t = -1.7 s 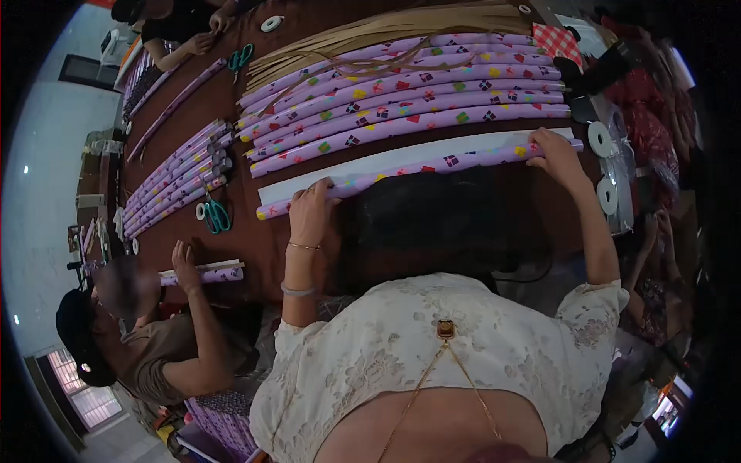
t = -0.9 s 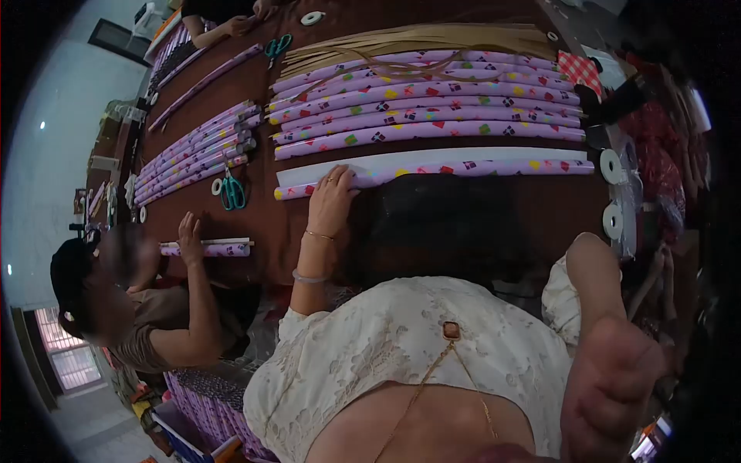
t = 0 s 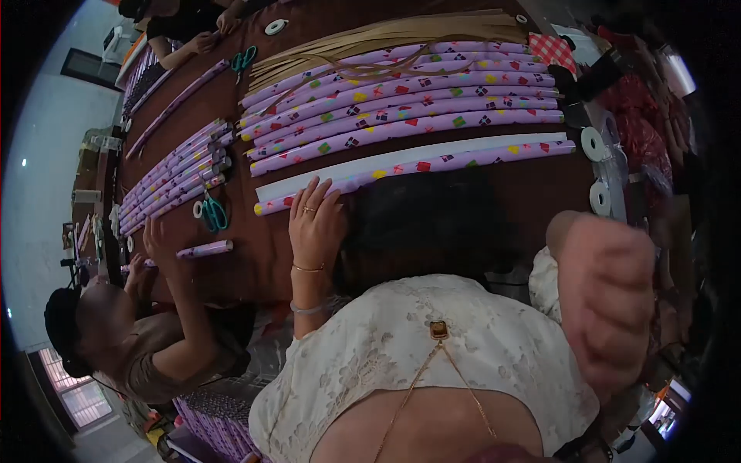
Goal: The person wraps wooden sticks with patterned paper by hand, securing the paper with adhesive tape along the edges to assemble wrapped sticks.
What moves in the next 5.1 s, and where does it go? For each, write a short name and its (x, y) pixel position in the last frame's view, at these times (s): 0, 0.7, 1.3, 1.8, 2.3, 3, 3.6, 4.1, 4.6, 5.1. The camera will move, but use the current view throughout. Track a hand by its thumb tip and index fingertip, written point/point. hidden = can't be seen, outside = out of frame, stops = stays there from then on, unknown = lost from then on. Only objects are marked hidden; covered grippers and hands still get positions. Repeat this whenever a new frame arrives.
long brown paper strip: hidden hidden (366, 74) (334, 182) (388, 284) (372, 229) (369, 167) (383, 154) (395, 153) (397, 153)
left hand: (337, 205)/(337, 190) (320, 203)/(320, 191) (327, 208)/(324, 195) (348, 248)/(338, 238) (268, 290)/(267, 283) (248, 256)/(252, 252) (231, 220)/(235, 220) (232, 203)/(237, 203) (252, 197)/(251, 199) (253, 195)/(250, 197)
right hand: (598, 399)/(590, 362) (560, 101)/(561, 97) (418, 58)/(415, 52) (441, 200)/(429, 193) (517, 216)/(512, 208) (572, 201)/(572, 201) (596, 131)/(592, 130) (601, 123)/(598, 117) (593, 125)/(588, 125) (588, 131)/(587, 127)

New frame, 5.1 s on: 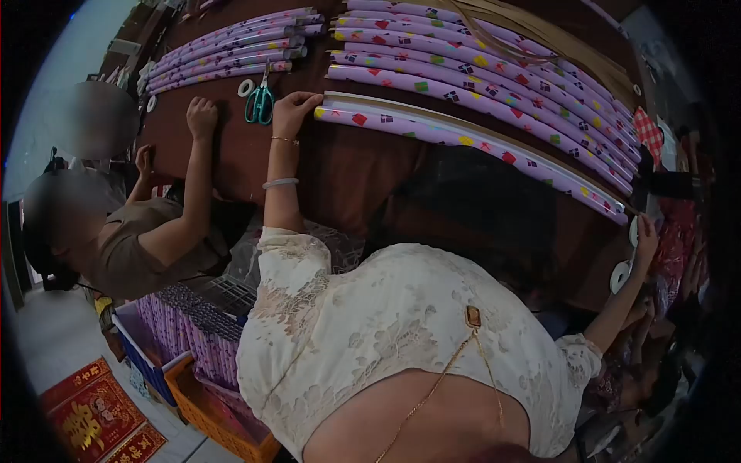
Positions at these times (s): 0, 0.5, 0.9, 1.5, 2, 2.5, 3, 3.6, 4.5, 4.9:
long brown paper strip: (486, 132) (510, 145) (514, 149) (504, 145) (485, 135) (484, 135) (485, 137) (494, 140) (509, 146) (502, 143)
right hand: (641, 218)/(641, 214) (635, 216)/(638, 214) (630, 215)/(633, 214) (628, 214)/(631, 213) (630, 216)/(631, 212) (631, 217)/(632, 214) (630, 218)/(631, 215) (629, 216)/(632, 213) stops

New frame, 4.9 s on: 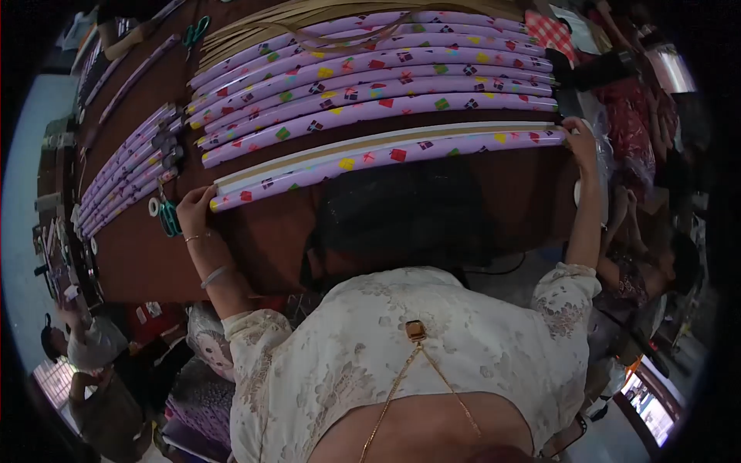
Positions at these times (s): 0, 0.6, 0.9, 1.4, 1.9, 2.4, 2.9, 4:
purple patterned wrapping paper roll: (388, 155) (388, 155) (388, 155) (388, 155) (388, 155) (371, 140) (376, 141) (379, 147)
long brown paper strip: (386, 140) (383, 133) (359, 134) (373, 131) stops
left hand: (212, 187)/(209, 188) (216, 187)/(201, 190) (209, 190)/(199, 191) (239, 254)/(231, 252) (239, 253)/(234, 251) (272, 188)/(263, 171) (290, 190)/(282, 171) (285, 193)/(275, 179)
right hand: (561, 125)/(562, 122) (573, 122)/(570, 120) (571, 133)/(575, 124) (496, 111)/(500, 99) (487, 134)/(492, 120) (513, 152)/(517, 138) (517, 154)/(520, 141) (507, 152)/(512, 133)

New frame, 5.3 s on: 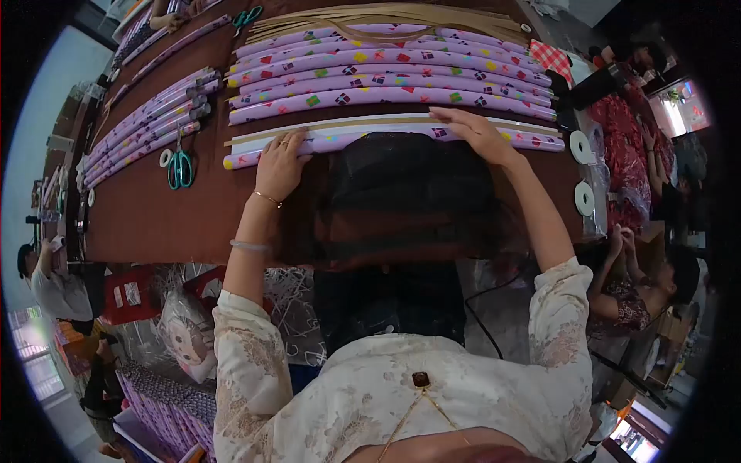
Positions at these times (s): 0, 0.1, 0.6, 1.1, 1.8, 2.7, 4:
purple patterned wrapping paper roll: (396, 133) (394, 133) (395, 133) (395, 131) (420, 130) (427, 135) (426, 131)
right hand: (451, 126)/(437, 114) (424, 119)/(407, 113) (449, 125)/(437, 120) (541, 134)/(533, 127) (518, 147)/(519, 136) stops

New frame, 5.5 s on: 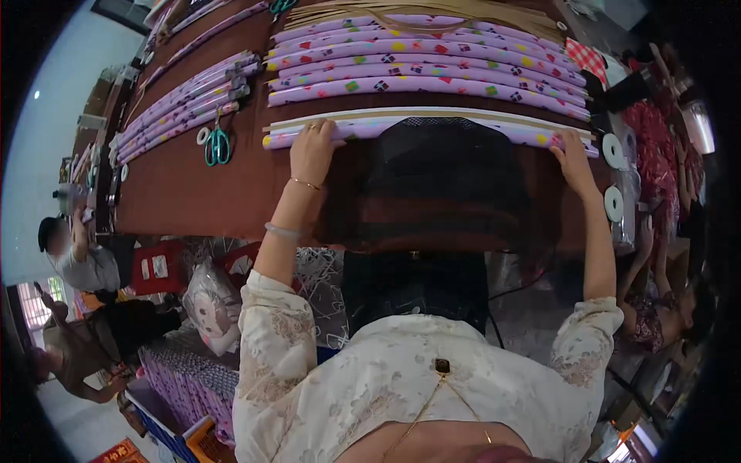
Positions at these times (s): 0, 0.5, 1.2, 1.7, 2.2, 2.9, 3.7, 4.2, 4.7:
purple patterned wrapping paper roll: (435, 120) (430, 117) (453, 120) (456, 121) (450, 117) (433, 112) (429, 114) stops
long brown paper strip: (435, 113) (435, 113) (437, 117) hidden hidden hidden (464, 109) (437, 109) (436, 110)
left hand: (340, 142)/(332, 126) (339, 139)/(331, 124) (339, 142)/(334, 119) (339, 137)/(336, 110) (342, 137)/(336, 116) (337, 133)/(330, 108) (328, 129)/(332, 116) (341, 140)/(333, 128) (338, 145)/(332, 127)

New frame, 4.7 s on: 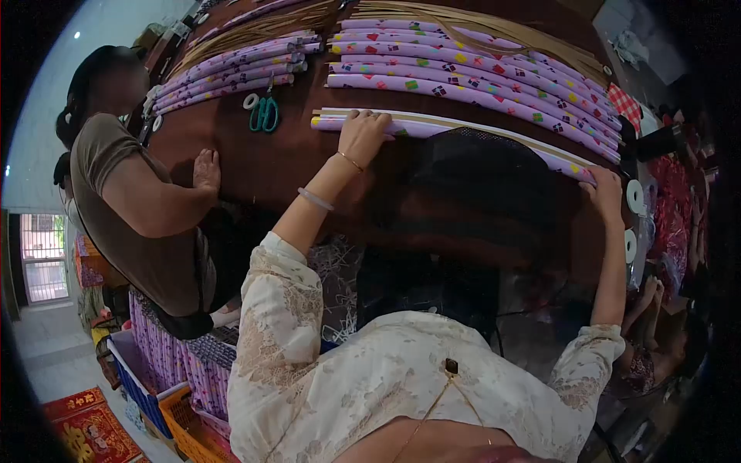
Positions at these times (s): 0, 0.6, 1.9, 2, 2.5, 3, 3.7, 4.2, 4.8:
purple patterned wrapping paper roll: (479, 131) (478, 130) (490, 136) (489, 136) (480, 137) (478, 137) (478, 135) (499, 134) (478, 130)
left hand: (388, 137)/(386, 119) (389, 138)/(384, 120) (185, 238)/(185, 221) (198, 303)/(194, 284) (302, 400)/(282, 379) (275, 404)/(252, 388) (376, 289)/(346, 265) (390, 136)/(392, 116) (389, 136)/(387, 120)

